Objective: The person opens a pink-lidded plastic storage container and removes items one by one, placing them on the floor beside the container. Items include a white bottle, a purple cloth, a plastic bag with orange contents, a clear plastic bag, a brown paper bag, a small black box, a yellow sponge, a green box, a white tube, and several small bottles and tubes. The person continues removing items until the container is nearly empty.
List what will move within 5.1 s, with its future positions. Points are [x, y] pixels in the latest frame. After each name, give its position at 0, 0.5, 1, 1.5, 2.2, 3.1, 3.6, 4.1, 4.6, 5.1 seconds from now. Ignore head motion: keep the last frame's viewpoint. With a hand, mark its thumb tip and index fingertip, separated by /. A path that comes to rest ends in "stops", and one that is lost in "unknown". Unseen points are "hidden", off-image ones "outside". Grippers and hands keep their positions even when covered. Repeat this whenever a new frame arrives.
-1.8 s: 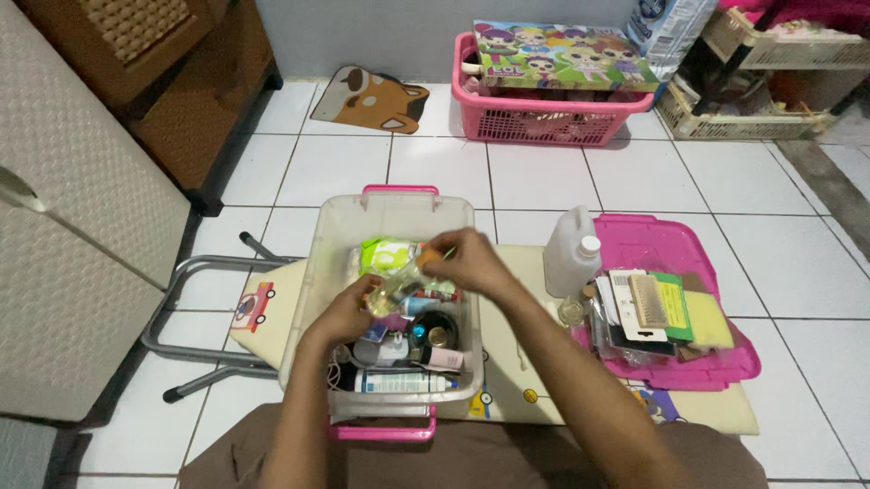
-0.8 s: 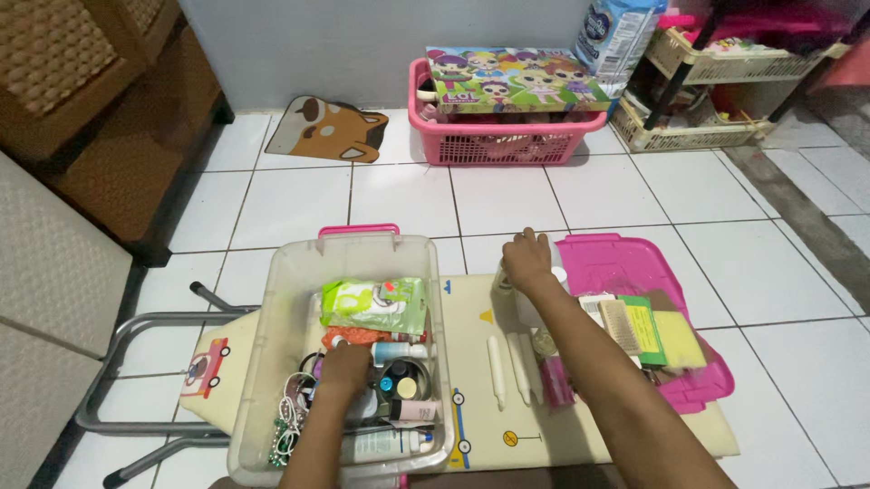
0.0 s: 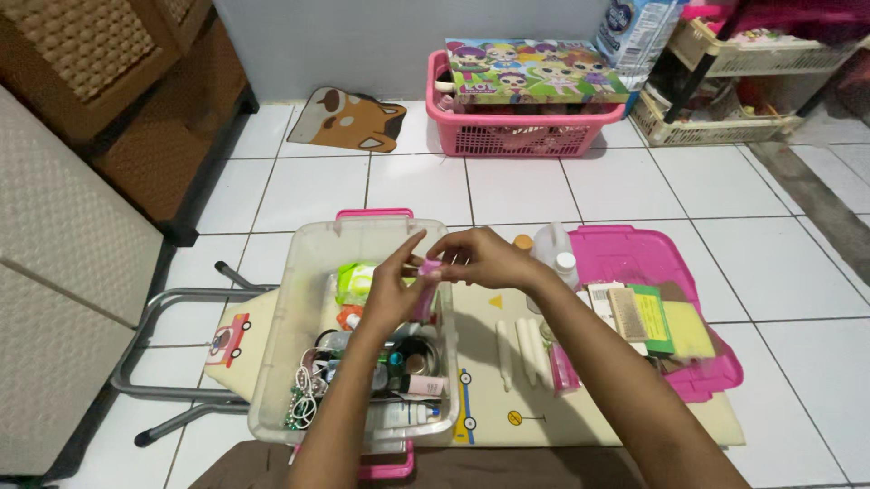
small pink bottle: [426, 289] [504, 269] hidden hidden [523, 276] stops
tiny white dropper bottle: [352, 319] [352, 319] hidden hidden [437, 264] hidden hidden [519, 307] [519, 307] hidden
small bottle with teal cap: [396, 360] [396, 360] [396, 360] [396, 360] hidden hidden hidden [376, 309] [457, 262] [491, 237]
small clear bottle with cream cap: [416, 363] [416, 363] [416, 363] [416, 363] [416, 363] [416, 363] [416, 363] [446, 339] [478, 312] [515, 283]
left hand: [435, 278]/[422, 236] [482, 264]/[454, 224] [362, 298]/[359, 281] [366, 334]/[371, 331] [445, 273]/[437, 255] [412, 364]/[409, 348] [396, 364]/[395, 343] [374, 315]/[369, 297] [455, 262]/[451, 243] [490, 241]/[488, 233]
right hand: [442, 274]/[438, 260] [512, 256]/[518, 245] [522, 280]/[520, 275] [512, 290]/[514, 269] [452, 265]/[446, 254] [520, 293]/[519, 291] [491, 278]/[493, 277] [413, 370]/[413, 367] [407, 367]/[403, 349] [528, 275]/[530, 258]

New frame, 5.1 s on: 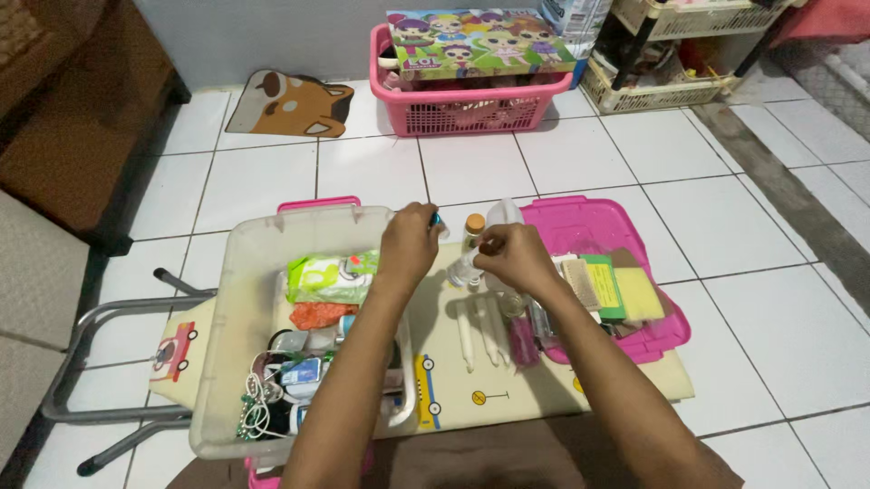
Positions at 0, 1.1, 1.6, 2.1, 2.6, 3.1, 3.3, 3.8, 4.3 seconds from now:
small bottle with teal cap: [438, 223] [449, 279] hidden hidden hidden hidden [448, 281] stops
small clear bottle with cream cap: [465, 269] [462, 284] hidden hidden hidden hidden [464, 286] stops
pale pink cosmetic tube: [393, 379] [393, 379] [393, 379] [393, 379] [366, 314] [448, 281] [485, 271] hidden hidden
left hand: [437, 227]/[434, 218] [439, 286]/[447, 275] [442, 284]/[449, 276] [367, 350]/[362, 337] [350, 341]/[349, 327] [442, 303]/[439, 295] [426, 282]/[414, 266] [359, 317]/[359, 312] [365, 347]/[352, 331]
right hand: [478, 260]/[479, 242] [462, 282]/[466, 280] [463, 286]/[467, 281] [420, 270]/[425, 266] [391, 312]/[385, 304] [455, 283]/[447, 265] [490, 278]/[494, 265] [486, 283]/[485, 282] [480, 294]/[485, 286]

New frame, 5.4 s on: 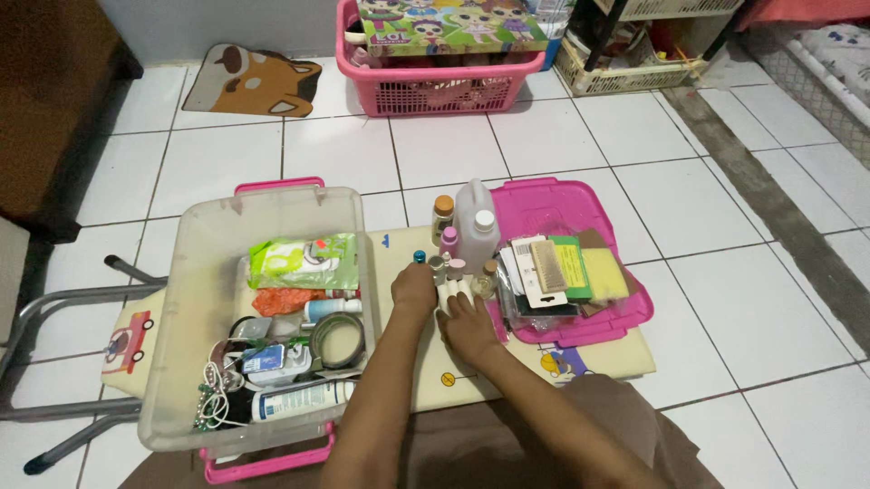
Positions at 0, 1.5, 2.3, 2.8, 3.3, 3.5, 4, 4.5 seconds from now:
white candle: [443, 297] [443, 331] [443, 331] [443, 331] [443, 331] [443, 331] [443, 331] hidden
dark roll of tape: [337, 341] [337, 341] [337, 341] [337, 341] [337, 341] [335, 347] [331, 361] [325, 343]
left hand: [424, 287]/[424, 283] [261, 321]/[259, 328] [338, 276]/[331, 282] [233, 322]/[222, 317] [255, 371]/[247, 341] [270, 356]/[264, 328] [307, 360]/[308, 347] [290, 342]/[298, 325]
right hand: [447, 332]/[443, 314] [314, 364]/[315, 355] [460, 291]/[459, 290] [435, 286]/[433, 281] [327, 325]/[327, 320] [348, 362]/[335, 345] [321, 352]/[325, 348] [335, 343]/[331, 333]

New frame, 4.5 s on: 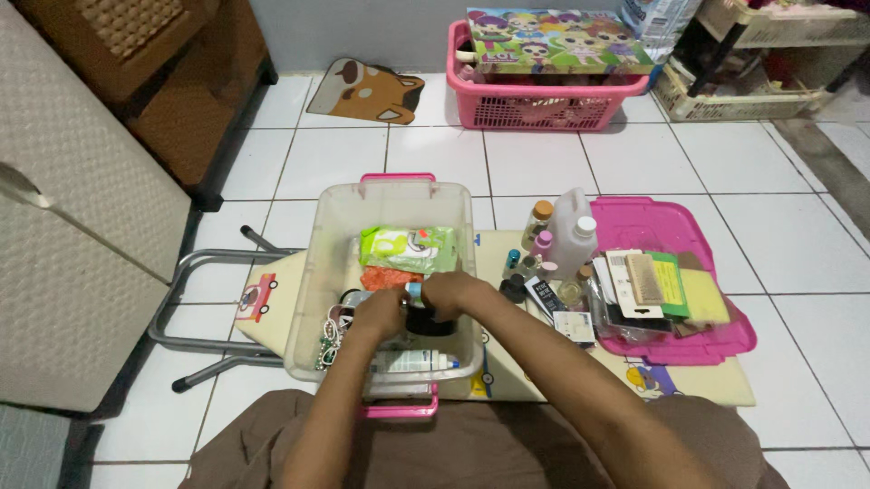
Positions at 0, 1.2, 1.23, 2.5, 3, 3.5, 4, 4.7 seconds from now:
dark roll of tape: [430, 316] [512, 325] stops
white spray can with blue nozzle: [411, 361] [421, 358] [421, 358] [482, 202] [512, 199] [519, 232] [517, 234] hidden
left hand: [400, 310]/[406, 298] [420, 358]/[428, 343] [422, 359]/[431, 344] [493, 203]/[488, 154] [499, 273]/[456, 222] [434, 243]/[414, 233] [385, 259]/[367, 257] [384, 235]/[383, 223]
right hand: [439, 317]/[435, 309] [518, 346]/[517, 340] [518, 346]/[518, 340] [481, 184]/[487, 155] [513, 181]/[528, 167] [515, 216]/[529, 206] [508, 215]/[527, 203] [489, 214]/[498, 218]

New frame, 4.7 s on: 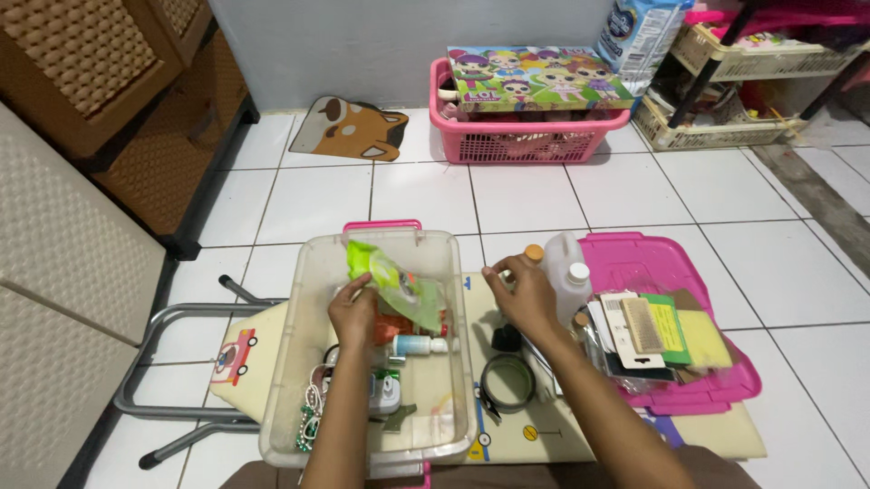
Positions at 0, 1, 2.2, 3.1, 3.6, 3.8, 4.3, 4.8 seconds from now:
green wet wipes pack: [394, 285] [616, 284] [637, 319] stops
grey face mask: hidden [442, 305] [381, 300] [428, 252] [638, 271] [640, 287] [619, 298] [610, 302]
orange patterned cloth: [391, 327] [391, 327] [378, 326] [405, 304] [402, 270] [442, 249] [579, 344] [615, 351]
left hand: [374, 290]/[372, 277] [570, 255]/[567, 231] [365, 298]/[367, 296] [378, 303]/[380, 305] [395, 284]/[388, 266] [428, 277]/[428, 252] [512, 329]/[534, 311] [564, 319]/[588, 316]
right hand: [484, 271]/[494, 274] [654, 285]/[664, 261] [403, 302]/[399, 298] [448, 251]/[445, 251] [659, 263]/[662, 259] [662, 277]/[670, 276] [655, 290]/[661, 284] [623, 330]/[615, 308]

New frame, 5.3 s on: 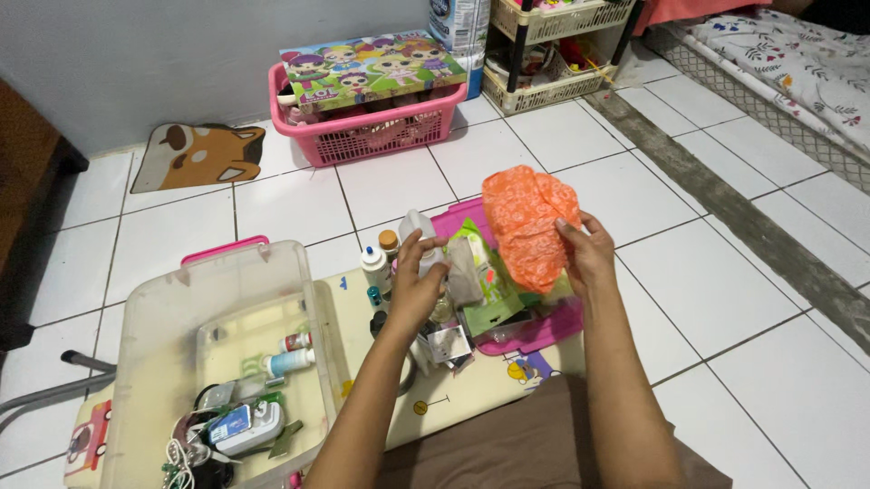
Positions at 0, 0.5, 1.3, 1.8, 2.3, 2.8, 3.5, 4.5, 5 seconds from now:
orange patterned cloth: [530, 225] [518, 261] [530, 275] stops
small bottle with red cap: [296, 341] [296, 341] [296, 341] [271, 333] [247, 326] [372, 301] [374, 370] [374, 370] hidden
light blue bottle with white cap: [290, 361] [290, 361] [290, 361] [282, 345] [274, 327] [265, 306] [359, 321] [417, 383] hidden
left hand: [444, 267]/[444, 243] [412, 288]/[411, 271] [252, 342]/[253, 332] [270, 374]/[277, 356] [283, 365]/[288, 352] [274, 323]/[258, 305] [361, 339]/[339, 312] [298, 344]/[296, 330] [188, 386]/[189, 371]
right hand: [559, 226]/[565, 214] [533, 265]/[555, 249] [278, 327]/[274, 319] [286, 349]/[291, 339] [248, 329]/[258, 313] [382, 300]/[382, 286] [379, 340]/[370, 306] [415, 395]/[406, 371] [273, 375]/[271, 358]

